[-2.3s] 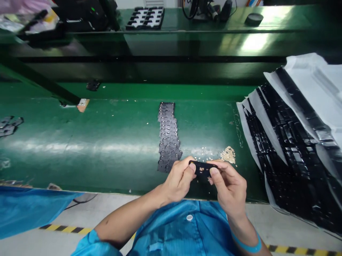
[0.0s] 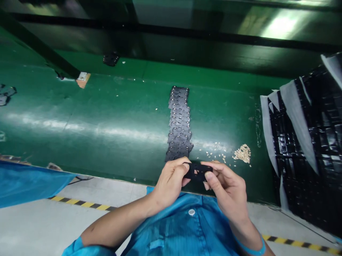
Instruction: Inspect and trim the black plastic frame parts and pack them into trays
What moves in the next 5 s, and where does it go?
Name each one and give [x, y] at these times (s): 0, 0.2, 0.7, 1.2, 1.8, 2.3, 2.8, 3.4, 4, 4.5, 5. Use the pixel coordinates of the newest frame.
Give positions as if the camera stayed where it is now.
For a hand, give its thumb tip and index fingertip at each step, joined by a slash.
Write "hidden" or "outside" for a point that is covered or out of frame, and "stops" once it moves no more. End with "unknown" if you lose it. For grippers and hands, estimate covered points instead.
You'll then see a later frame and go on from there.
black plastic frame part: [198, 172] [195, 173] [177, 163] [178, 165] hidden hidden hidden hidden hidden hidden hidden
stack of black plastic frame parts: [179, 144] [179, 144] [179, 144] [179, 144] [178, 145] [177, 144] [176, 149] [282, 206] hidden hidden hidden
left hand: [187, 163]/[187, 178] [186, 166]/[189, 177] [168, 164]/[169, 163] [172, 165]/[170, 145] [177, 157]/[172, 127] [179, 157]/[174, 138] [179, 159]/[175, 141] [305, 240]/[252, 194] unknown
right hand: [207, 172]/[201, 166] [203, 169]/[198, 168] [199, 169]/[195, 165] [197, 148]/[191, 141] [181, 142]/[174, 130] [181, 151]/[175, 133] [181, 154]/[177, 147] [313, 232]/[275, 189] unknown

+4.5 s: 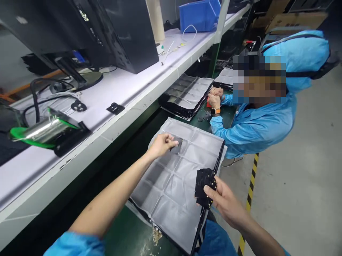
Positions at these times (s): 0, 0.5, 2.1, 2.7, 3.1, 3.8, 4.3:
stack of black plastic frame parts: [206, 187] [213, 158] [198, 134] [200, 133] [200, 134] [200, 131] [198, 129]
black plastic frame part: [176, 144] [188, 132] [188, 128] hidden hidden hidden hidden
left hand: [182, 144]/[175, 145] [191, 130]/[187, 129] [197, 140]/[189, 138] [187, 133]/[179, 130] [185, 136]/[180, 130] [183, 131]/[178, 130] [187, 132]/[183, 132]
right hand: [204, 185]/[201, 179] [212, 155]/[209, 154] [196, 130]/[196, 133] [198, 128]/[200, 129] [198, 130]/[200, 130] [198, 126]/[201, 127] [193, 127]/[196, 127]

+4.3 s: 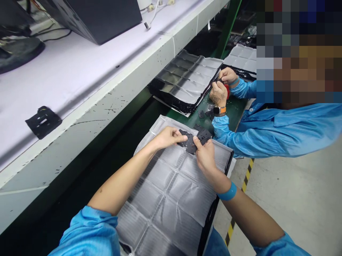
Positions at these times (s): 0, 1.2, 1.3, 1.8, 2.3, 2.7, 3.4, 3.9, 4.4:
stack of black plastic frame parts: [200, 139] [192, 136] [192, 136] [191, 135] [188, 136] [185, 133] [186, 132] [181, 133] [184, 134]
black plastic frame part: hidden hidden hidden hidden hidden [178, 131] [171, 132] hidden hidden
black plastic frame part: hidden hidden hidden hidden hidden hidden hidden [175, 126] [168, 130]
left hand: [186, 140]/[180, 140] [176, 136]/[171, 132] [179, 134]/[173, 133] [176, 134]/[169, 131] [175, 134]/[170, 131] [179, 130]/[171, 131] [171, 133]/[168, 128] [176, 129]/[171, 129] [165, 133]/[163, 129]
right hand: [194, 136]/[198, 134] [190, 136]/[193, 136] [188, 136]/[192, 135] [188, 133]/[191, 136] [188, 135]/[191, 137] [181, 133]/[187, 133] [185, 135]/[191, 135] [181, 130]/[185, 133] [186, 131]/[188, 135]

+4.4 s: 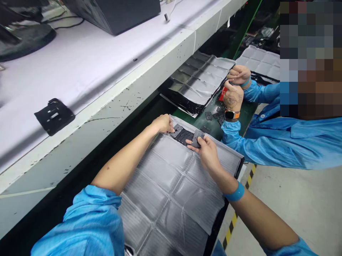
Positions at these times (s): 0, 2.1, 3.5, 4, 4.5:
stack of black plastic frame parts: [198, 138] hidden [186, 136] stops
black plastic frame part: hidden hidden outside [166, 130] [172, 126]
left hand: [173, 134]/[171, 129] outside outside [166, 128]/[163, 125] [174, 121]/[171, 118]

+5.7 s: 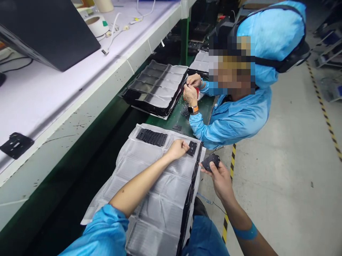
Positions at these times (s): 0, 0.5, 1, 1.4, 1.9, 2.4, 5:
stack of black plastic frame parts: [211, 162] [207, 161] [199, 157] [208, 153] [205, 153] [193, 150] [191, 151]
left hand: [190, 147]/[187, 149] [196, 155]/[193, 156] [194, 155]/[191, 157] [191, 147]/[188, 150] [189, 150]/[187, 152] [190, 148]/[186, 149] outside
right hand: [210, 161]/[207, 159] [209, 160]/[204, 159] [203, 157]/[198, 160] [210, 153]/[206, 155] [206, 155]/[205, 156] [200, 153]/[198, 150] outside

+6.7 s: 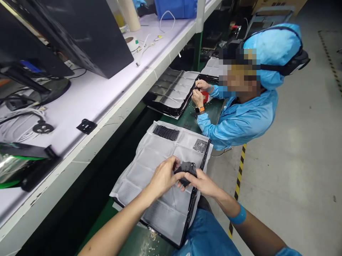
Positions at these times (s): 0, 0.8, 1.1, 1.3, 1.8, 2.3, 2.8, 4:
stack of black plastic frame parts: [186, 172] [216, 154] [215, 154] [214, 154] [213, 149] [214, 151] [206, 148] [199, 153]
left hand: [183, 173]/[180, 167] [196, 142]/[193, 141] [195, 144]/[193, 142] [197, 143]/[195, 142] [195, 139]/[194, 141] [195, 137]/[194, 136] [202, 146]/[198, 148] [200, 146]/[196, 148]
right hand: [185, 175]/[177, 176] [214, 150]/[209, 153] [212, 150]/[209, 153] [211, 150]/[207, 153] [210, 146]/[206, 147] [208, 150]/[205, 151] [200, 149]/[199, 155] [198, 148]/[193, 155]

